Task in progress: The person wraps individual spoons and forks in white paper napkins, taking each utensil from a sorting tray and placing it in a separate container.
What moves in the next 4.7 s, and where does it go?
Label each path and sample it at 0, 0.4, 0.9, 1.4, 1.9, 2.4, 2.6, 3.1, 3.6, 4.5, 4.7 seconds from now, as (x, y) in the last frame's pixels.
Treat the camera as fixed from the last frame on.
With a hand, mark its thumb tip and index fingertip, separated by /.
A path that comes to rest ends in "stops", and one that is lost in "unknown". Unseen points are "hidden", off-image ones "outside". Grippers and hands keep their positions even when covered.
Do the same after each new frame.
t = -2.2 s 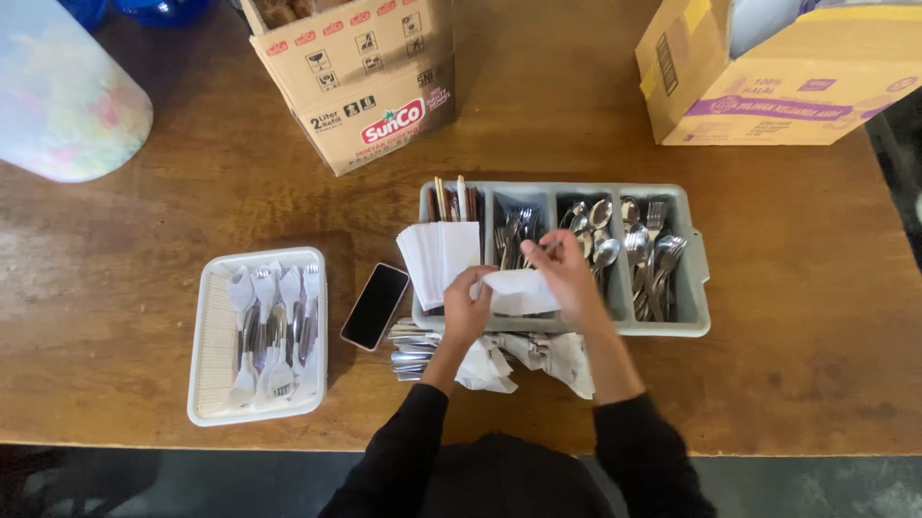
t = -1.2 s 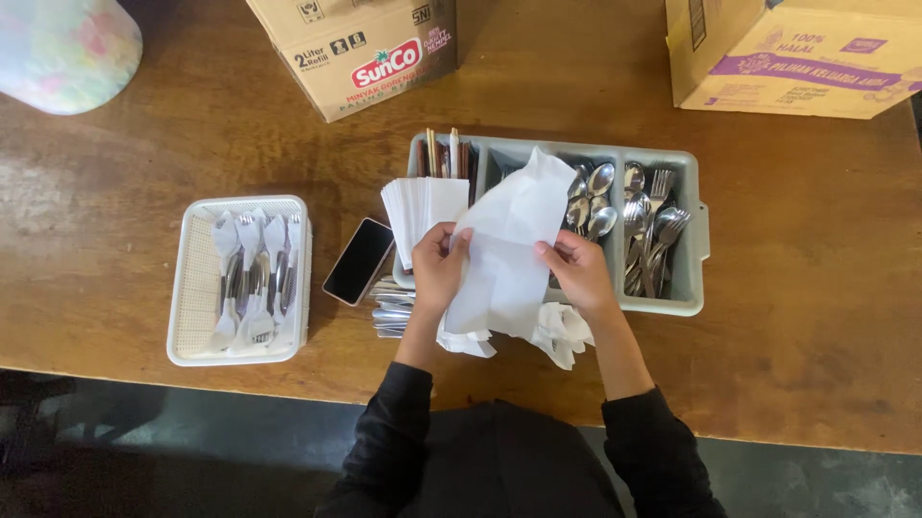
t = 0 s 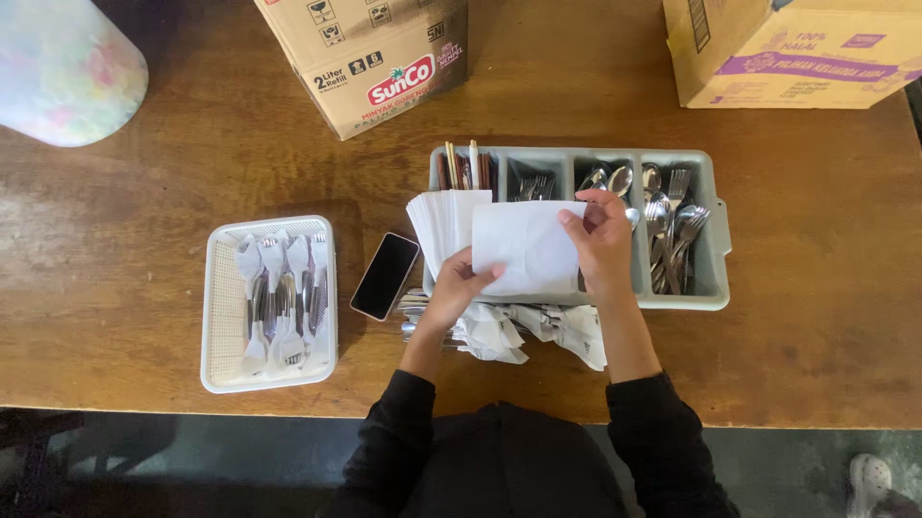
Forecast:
white paper napkin: (526, 248) (519, 252) (512, 256) (525, 238) (519, 243) (525, 237) (523, 228) (520, 219) (509, 236) (506, 224) (524, 216)
metal spoon: hidden hidden hidden hidden hidden hidden hidden hidden (606, 213) (564, 230) (531, 239)
left hand: (500, 268)/(505, 264) (479, 267)/(463, 233) (483, 223)/(481, 221) (450, 225)/(462, 235) (495, 246)/(513, 238) (510, 248)/(528, 243) (514, 251)/(525, 246) (523, 261)/(524, 239) (496, 261)/(501, 250) (497, 245)/(507, 235) (510, 245)/(521, 251)
right hand: (563, 216)/(579, 197) (548, 230)/(558, 210) (538, 255)/(541, 231) (583, 222)/(589, 216) (517, 297)/(511, 289) (527, 286)/(523, 274) (539, 276)/(532, 261) (533, 247)/(542, 223) (576, 267)/(589, 272) (583, 264)/(574, 270) (540, 279)/(531, 277)

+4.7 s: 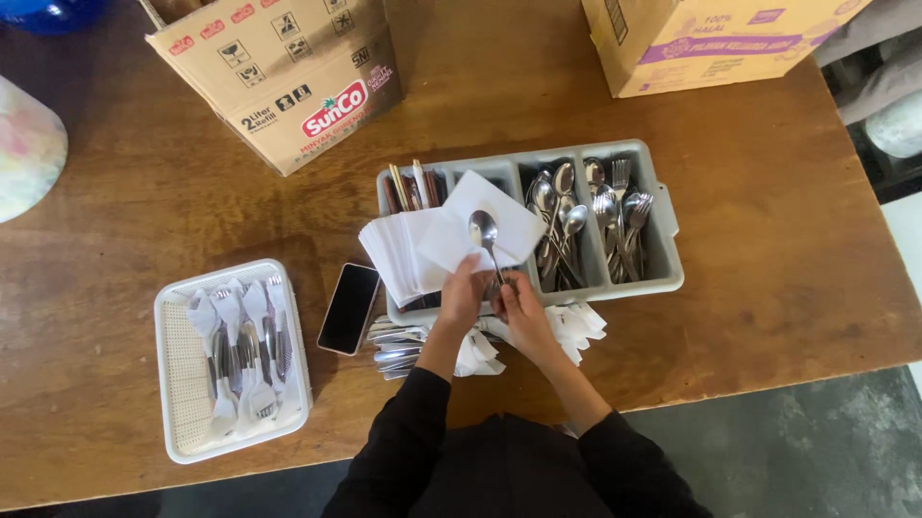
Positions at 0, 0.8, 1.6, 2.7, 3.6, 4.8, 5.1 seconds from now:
white paper napkin: (481, 224) (469, 223) (416, 258) (468, 234) (440, 261) (436, 223) (428, 232)
metal spoon: (490, 248) (458, 249) (430, 302) hidden hidden (457, 283) (454, 285)
metal fork: hidden hidden (502, 227) (460, 257) (468, 296) (457, 283) (454, 285)
left hand: (471, 255)/(483, 258) (451, 265)/(454, 247) (405, 269)/(409, 261) (458, 245)/(464, 242) (423, 237)/(433, 221) (449, 254)/(458, 271) (449, 259)/(461, 276)
right hand: (505, 285)/(496, 284) (474, 279)/(467, 271) (483, 246)/(497, 250) (481, 291)/(480, 305) (467, 307)/(467, 291) (468, 283)/(461, 303) (465, 290)/(468, 312)

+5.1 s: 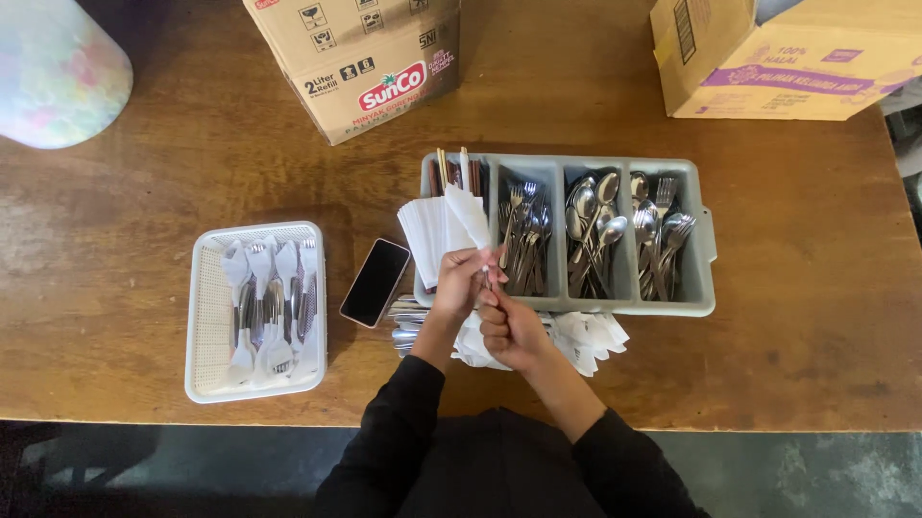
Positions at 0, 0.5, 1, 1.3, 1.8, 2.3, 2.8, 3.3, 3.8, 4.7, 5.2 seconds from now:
white paper napkin: (468, 219) (481, 218) (475, 224) (481, 224) (481, 242) (489, 236) (479, 245) (517, 282) (515, 318) (526, 331) (526, 331)
metal spoon: (486, 275) (491, 277) (492, 280) (492, 281) (495, 297) (500, 295) (485, 287) hidden hidden hidden hidden
metal fork: (486, 275) (491, 277) (492, 280) (492, 281) (495, 297) (500, 295) (485, 287) (479, 299) hidden hidden hidden
white paper napkin: hidden hidden hidden hidden hidden hidden (464, 232) (464, 232) (464, 232) (468, 240) (489, 245)
left hand: (485, 248)/(494, 267) (489, 249)/(498, 265) (492, 257)/(502, 265) (488, 242)/(495, 253) (473, 220)/(455, 202) (441, 226)/(448, 223) (477, 265)/(490, 273) (483, 305)/(490, 291) (489, 302)/(491, 293) (446, 250)/(447, 244) (498, 268)/(490, 224)
right hand: (495, 282)/(496, 303) (504, 289)/(500, 305) (500, 293)/(505, 313) (504, 290)/(508, 322) (508, 302)/(512, 335) (517, 301)/(498, 320) (498, 296)/(496, 321) (532, 294)/(533, 279) (526, 316)/(531, 312) (469, 274)/(486, 250) (495, 256)/(526, 222)

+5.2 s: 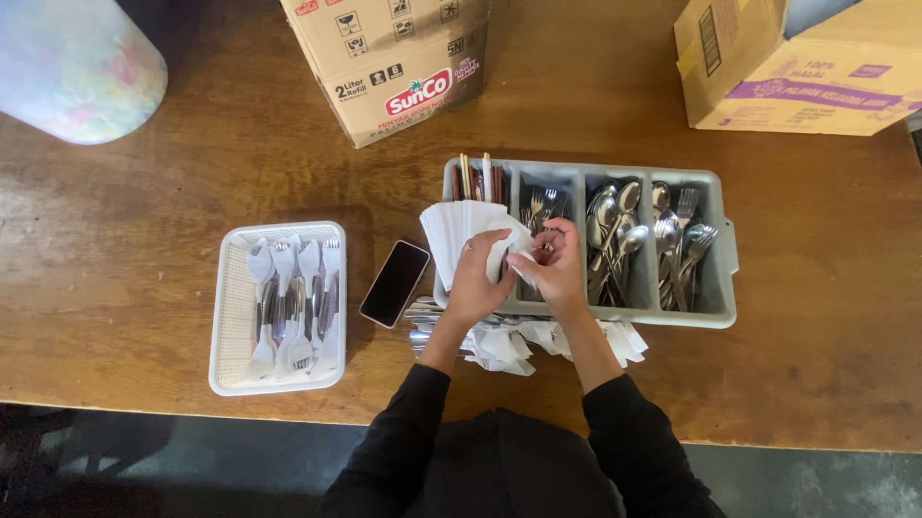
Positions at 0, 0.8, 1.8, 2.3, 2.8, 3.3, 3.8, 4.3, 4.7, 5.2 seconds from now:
white paper napkin: (509, 246) (535, 298) (551, 244) (526, 279) (542, 300) (542, 306) (536, 275) (543, 256) (534, 271) (594, 278)
left hand: (515, 270)/(509, 226) (533, 294)/(541, 239) (525, 263)/(520, 250) (501, 251)/(490, 250) (490, 283)/(509, 266) (537, 276)/(536, 273) (505, 234)/(502, 234) (484, 231)/(481, 230) (483, 242)/(526, 256) (512, 259)/(532, 288)
right hand: (513, 258)/(544, 225) (546, 247)/(565, 257) (529, 278)/(566, 245) (543, 277)/(541, 270) (586, 253)/(571, 252) (554, 264)/(555, 247) (567, 273)/(572, 251) (595, 249)/(598, 238) (561, 281)/(559, 271) (615, 271)/(624, 265)

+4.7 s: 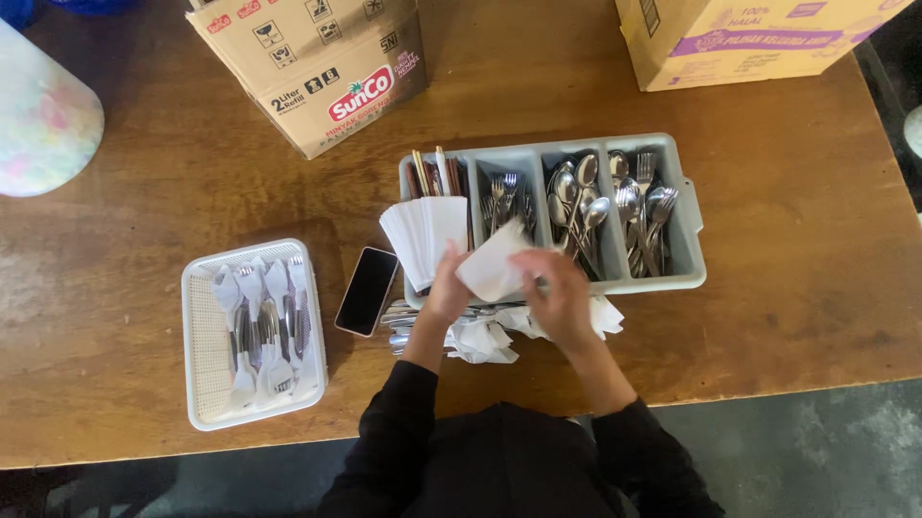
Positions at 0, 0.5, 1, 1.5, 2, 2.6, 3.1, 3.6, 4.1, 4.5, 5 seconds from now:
white paper napkin: (496, 263) (550, 265) (499, 226) (489, 228) (481, 224) (488, 227) (487, 238) (485, 221) (496, 218) (501, 214) (491, 216)
metal spoon: hidden hidden hidden (585, 182) (585, 182) (585, 182) (584, 190) (517, 245) (503, 233) (486, 238) (470, 233)
left hand: (448, 240)/(494, 247) (479, 252)/(505, 278) (491, 250)/(503, 246) (485, 252)/(490, 243) (466, 248)/(479, 237) (493, 250)/(487, 245) (480, 248)/(482, 244) (467, 241)/(482, 233) (497, 257)/(507, 279) (421, 229)/(471, 209) (474, 249)/(484, 244)
right hand: (524, 270)/(519, 260) (577, 252)/(583, 245) (514, 264)/(515, 249) (557, 234)/(565, 219) (566, 231)/(562, 232) (573, 229)/(570, 225) (567, 223)/(577, 227) (526, 284)/(517, 286) (515, 265)/(506, 260) (505, 269)/(498, 261) (490, 267)/(483, 262)

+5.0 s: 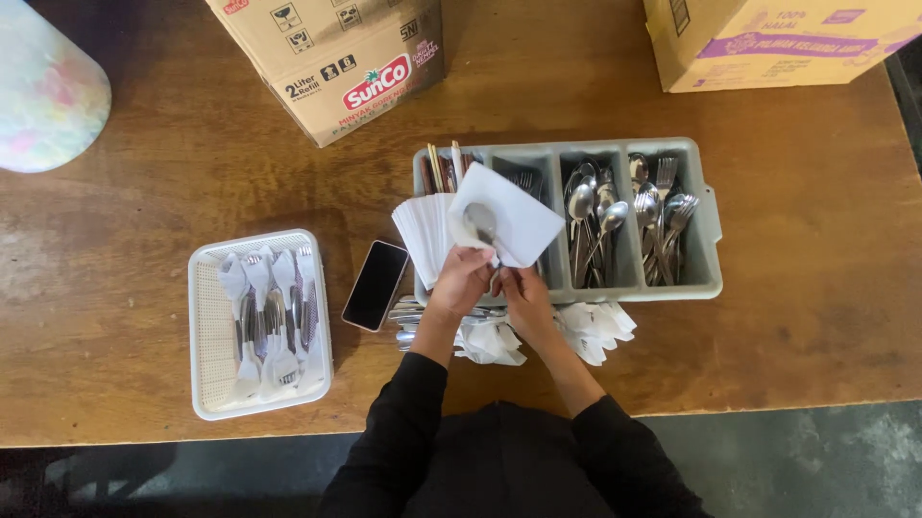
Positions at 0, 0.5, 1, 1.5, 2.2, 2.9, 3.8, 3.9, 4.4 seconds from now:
white paper napkin: (506, 219) (463, 235) (464, 238) (468, 241) (493, 241) (500, 226) (497, 212) (494, 211) (503, 213)
metal spoon: (488, 242) (468, 278) (471, 284) (478, 286) (494, 290) hidden hidden hidden (505, 283)
metal fork: hidden hidden (533, 226) (516, 243) (490, 269) (492, 256) (492, 249) (492, 250) (504, 241)
left hand: (486, 252)/(497, 248) (451, 242)/(455, 231) (452, 251)/(454, 237) (454, 250)/(458, 238) (467, 248)/(479, 241) (491, 244)/(498, 232) (491, 234)/(496, 216) (492, 237)/(495, 217) (466, 216)/(482, 210)
right hand: (503, 272)/(496, 266) (513, 256)/(518, 254) (524, 242)/(528, 243) (510, 257)/(520, 260) (514, 292)/(509, 281) (509, 298)/(495, 306) (511, 300)/(498, 293) (510, 300)/(498, 292) (519, 291)/(512, 287)

